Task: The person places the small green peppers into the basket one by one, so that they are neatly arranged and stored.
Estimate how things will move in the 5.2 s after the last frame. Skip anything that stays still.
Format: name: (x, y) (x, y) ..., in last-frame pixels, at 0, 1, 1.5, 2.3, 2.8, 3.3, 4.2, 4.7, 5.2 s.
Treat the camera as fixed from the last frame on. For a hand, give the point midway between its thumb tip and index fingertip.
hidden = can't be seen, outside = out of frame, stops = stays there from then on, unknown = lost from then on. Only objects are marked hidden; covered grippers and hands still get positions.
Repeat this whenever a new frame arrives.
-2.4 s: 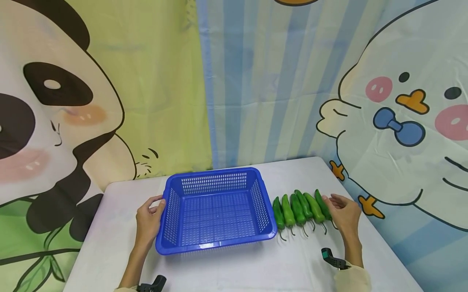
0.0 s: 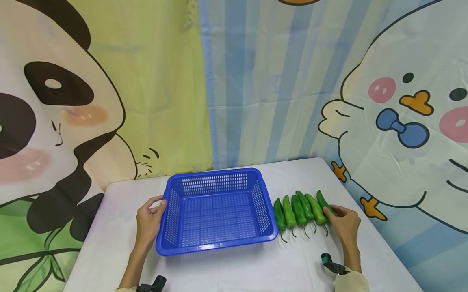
dark green pepper: (324, 204) (325, 203) (325, 203) (323, 198) (319, 196) (315, 195) (309, 193) (303, 193) (296, 192)
right hand: (328, 209) (329, 206) (330, 205) (328, 200) (324, 198) (321, 198) (315, 196) (309, 195) (303, 194)

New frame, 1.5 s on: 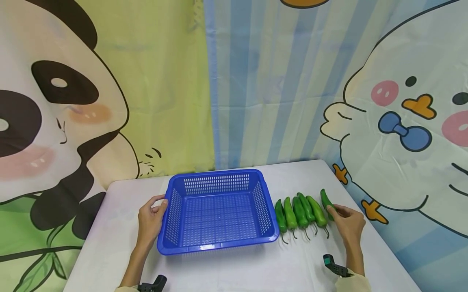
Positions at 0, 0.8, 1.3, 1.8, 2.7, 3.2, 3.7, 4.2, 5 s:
dark green pepper: (327, 204) (324, 200) (321, 197) (317, 197) (311, 195) (305, 194) (299, 193) (292, 191) (282, 190)
right hand: (331, 207) (329, 202) (326, 200) (322, 200) (316, 197) (310, 197) (304, 196) (297, 194) (287, 193)

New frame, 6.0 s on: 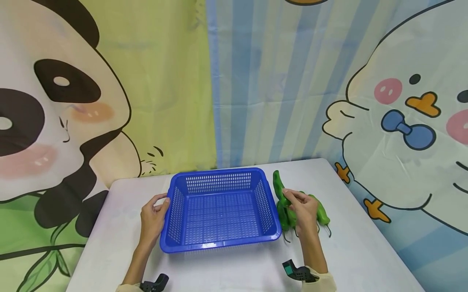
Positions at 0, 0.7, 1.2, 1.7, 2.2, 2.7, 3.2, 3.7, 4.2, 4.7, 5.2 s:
dark green pepper: (279, 187) (272, 187) (263, 187) (255, 188) (248, 190) (238, 193) (229, 197) (221, 199) (212, 202) (206, 204) (198, 207)
right hand: (284, 190) (275, 190) (267, 190) (259, 191) (251, 192) (240, 196) (231, 200) (222, 201) (213, 204) (206, 207) (197, 211)

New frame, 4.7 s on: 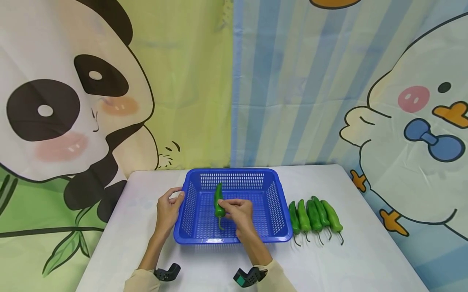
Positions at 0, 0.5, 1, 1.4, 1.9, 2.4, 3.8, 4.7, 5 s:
dark green pepper: (219, 200) (211, 203) (205, 206) (201, 207) (201, 206) (199, 210) (198, 211) stops
right hand: (218, 203) (210, 206) (203, 209) (200, 209) (198, 210) (196, 212) (196, 214) (205, 207) (212, 207)

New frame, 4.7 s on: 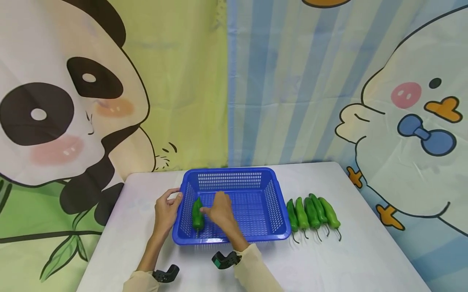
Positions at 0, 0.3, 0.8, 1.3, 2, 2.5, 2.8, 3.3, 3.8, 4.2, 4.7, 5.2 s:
right hand: (204, 207) (211, 207) (221, 203) (233, 198) (260, 192) (274, 193) (282, 193) (298, 192) (314, 196) (322, 201) (328, 206) (331, 208)

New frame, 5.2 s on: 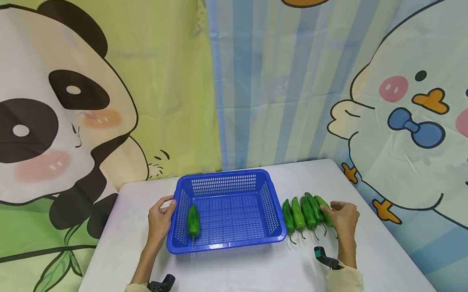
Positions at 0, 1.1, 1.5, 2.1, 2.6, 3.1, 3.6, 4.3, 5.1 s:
light green pepper: (326, 211) (326, 208) (326, 208) (328, 206) (326, 204) (324, 202) (320, 200) (313, 197) (304, 194)
right hand: (327, 207) (328, 211) (329, 211) (333, 208) (331, 206) (328, 204) (326, 202) (321, 199) (311, 196)

